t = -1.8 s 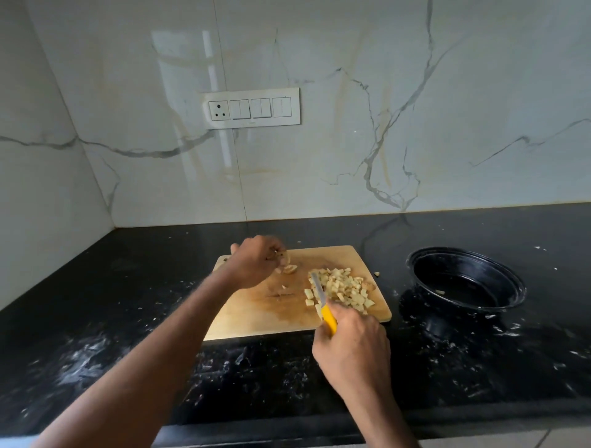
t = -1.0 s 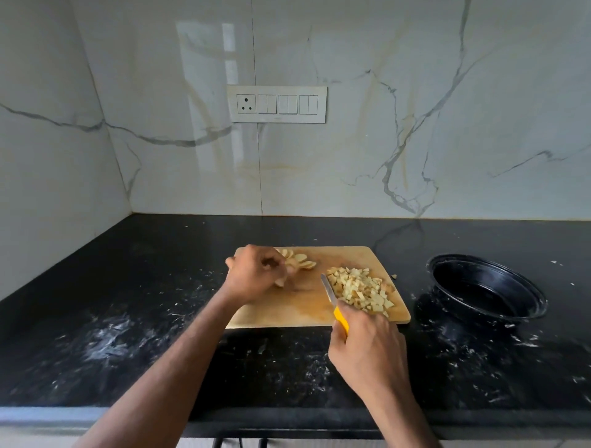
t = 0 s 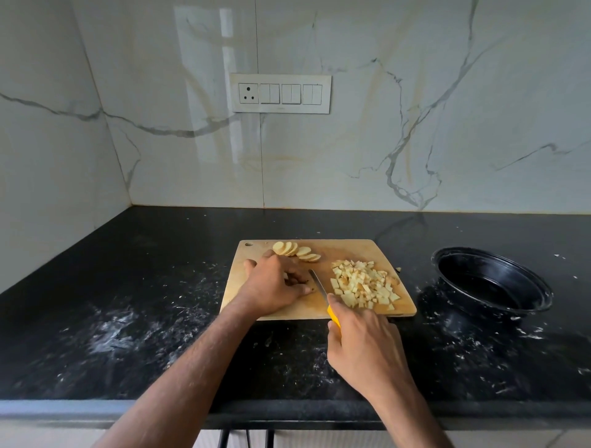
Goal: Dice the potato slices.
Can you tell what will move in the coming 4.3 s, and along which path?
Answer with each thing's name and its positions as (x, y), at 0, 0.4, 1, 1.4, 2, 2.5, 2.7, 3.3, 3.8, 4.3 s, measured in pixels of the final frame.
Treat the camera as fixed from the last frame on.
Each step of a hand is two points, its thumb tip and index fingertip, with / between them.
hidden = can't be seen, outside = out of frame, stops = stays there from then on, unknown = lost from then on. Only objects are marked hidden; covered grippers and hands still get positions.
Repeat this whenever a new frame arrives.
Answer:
yellow-handled knife: (328, 301) (326, 300) (323, 298) (324, 304) (344, 325) (326, 305) (323, 303) (322, 304) (333, 306) (321, 305)
left hand: (310, 285)/(307, 277) (313, 283)/(310, 276) (312, 283)/(312, 282) (310, 282)/(312, 269) (310, 283)/(321, 273) (307, 281)/(307, 262) (307, 281)/(312, 259) (309, 283)/(320, 277) (310, 287)/(311, 264) (309, 287)/(306, 257)
right hand: (325, 313)/(326, 277) (322, 313)/(325, 275) (319, 308)/(316, 279) (320, 318)/(318, 284) (345, 338)/(339, 302) (325, 316)/(322, 281) (323, 316)/(321, 281) (321, 309)/(315, 282) (330, 321)/(327, 292) (322, 318)/(318, 285)

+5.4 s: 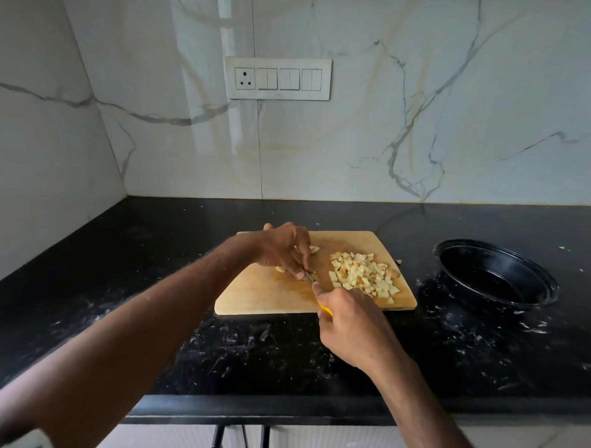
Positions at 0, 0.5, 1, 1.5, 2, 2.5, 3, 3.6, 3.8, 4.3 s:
yellow-handled knife: (319, 293) (333, 312) (335, 307) (328, 299) (329, 302) (327, 308) (329, 306) (332, 306) (333, 303) (328, 302)
left hand: (303, 278)/(307, 271) (304, 279)/(309, 276) (303, 274)/(313, 264) (315, 276)/(313, 260) (301, 271)/(304, 260) (299, 272)/(304, 262) (302, 270)/(313, 261) (309, 273)/(309, 267) stops
right hand: (316, 305)/(309, 276) (339, 330)/(328, 295) (331, 318)/(328, 283) (324, 313)/(321, 278) (323, 315)/(325, 279) (320, 321)/(318, 285) (321, 319)/(323, 285) stops

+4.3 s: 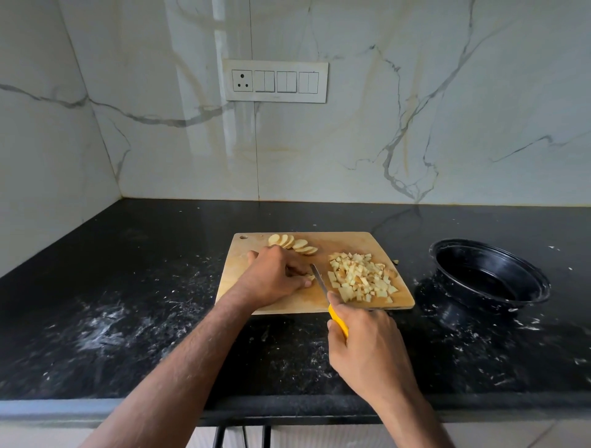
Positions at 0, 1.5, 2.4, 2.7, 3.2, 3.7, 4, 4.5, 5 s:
yellow-handled knife: (329, 301) (323, 286) (317, 292) (313, 287) (321, 283) (316, 285) (314, 284) (313, 284) (337, 297)
left hand: (312, 276)/(311, 267) (310, 275)/(307, 269) (308, 272)/(302, 275) (307, 274)/(302, 279) (309, 270)/(307, 271) stops
right hand: (323, 316)/(324, 281) (323, 301)/(318, 274) (318, 307)/(313, 278) (318, 298)/(313, 291) (322, 302)/(316, 272) (317, 300)/(313, 272) (318, 301)/(313, 275) (318, 297)/(313, 275) (341, 311)/(334, 289)

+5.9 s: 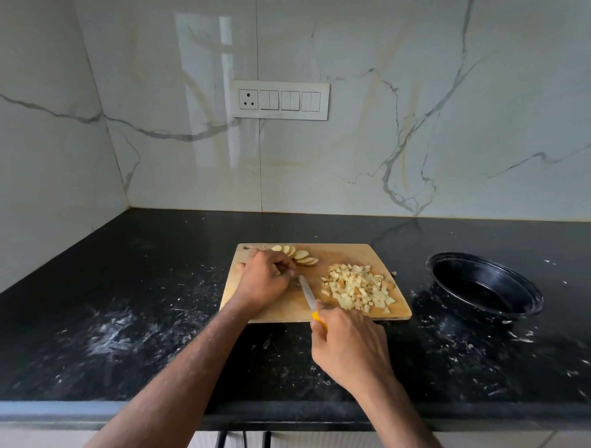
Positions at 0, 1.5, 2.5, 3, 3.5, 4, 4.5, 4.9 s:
yellow-handled knife: (313, 305) (329, 301) (320, 305) (324, 305) (312, 294) (316, 309) (323, 307) (306, 295)
potato slice: (282, 271) (298, 280) (300, 284) (298, 285) (299, 286) (301, 288) (302, 284) (298, 284)
left hand: (292, 271)/(298, 272) (299, 277)/(298, 268) (299, 273)/(304, 275) (304, 289)/(299, 283) (305, 290)/(305, 283) (299, 284)/(292, 286) (295, 278)/(286, 285) (290, 278)/(284, 284)
right hand: (313, 309)/(311, 298) (323, 310)/(330, 280) (314, 314)/(321, 287) (318, 312)/(325, 282) (315, 302)/(315, 275) (318, 323)/(315, 297) (320, 312)/(321, 289) (308, 305)/(306, 282)

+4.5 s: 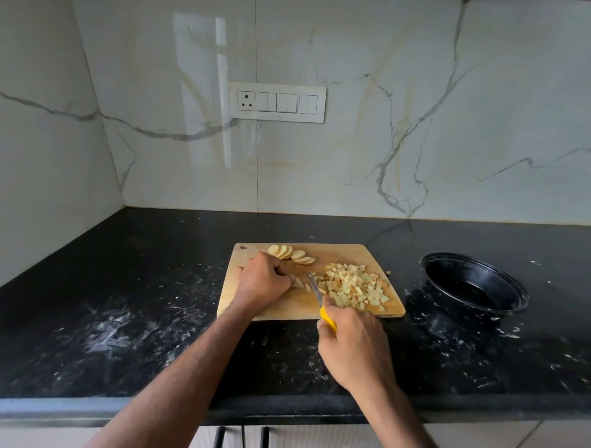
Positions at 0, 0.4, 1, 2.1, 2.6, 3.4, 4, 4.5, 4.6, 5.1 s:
yellow-handled knife: (321, 304) (304, 293) (325, 315) (318, 319) (301, 291) (324, 311) stops
left hand: (293, 276)/(284, 283) (287, 277)/(282, 283) (289, 277)/(286, 282) (289, 278)/(284, 282) (284, 283)/(281, 283) (287, 279)/(283, 281) (287, 280)/(309, 273) (300, 282)/(299, 276) (297, 279)/(294, 280) (293, 288)/(300, 277)
right hand: (318, 309)/(319, 287) (306, 302)/(304, 281) (329, 323)/(324, 308) (320, 327)/(315, 302) (300, 298)/(297, 281) (319, 323)/(317, 299) stops

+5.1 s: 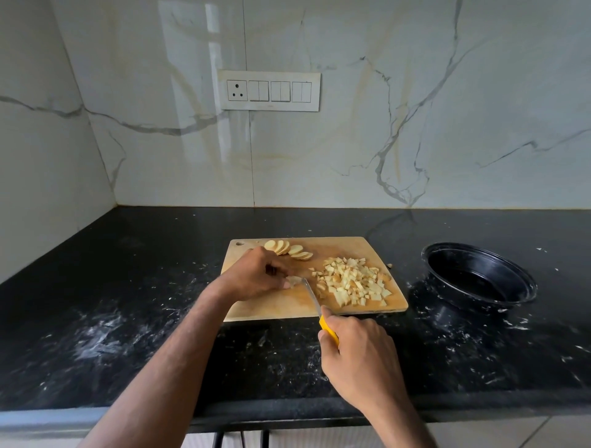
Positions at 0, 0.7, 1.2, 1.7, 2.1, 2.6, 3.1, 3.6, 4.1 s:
yellow-handled knife: (320, 312) (307, 300) (304, 297) (301, 290) (315, 294) (308, 293) (323, 295) (328, 291) (327, 290)
potato slice: (293, 280) (295, 279) (297, 280) (296, 278) (301, 278) (307, 274) hidden hidden hidden
left hand: (290, 285)/(298, 273) (291, 280)/(293, 275) (293, 280)/(291, 279) (292, 277)/(295, 275) (286, 276)/(296, 271) (274, 264)/(283, 265) (285, 269)/(291, 269) (289, 273)/(293, 274) (291, 275)/(295, 274)
right hand: (316, 320)/(316, 294) (303, 308)/(304, 287) (303, 303)/(303, 280) (306, 299)/(301, 295) (310, 304)/(310, 284) (313, 301)/(310, 283) (330, 301)/(324, 276) (335, 301)/(330, 277) (330, 304)/(325, 279)

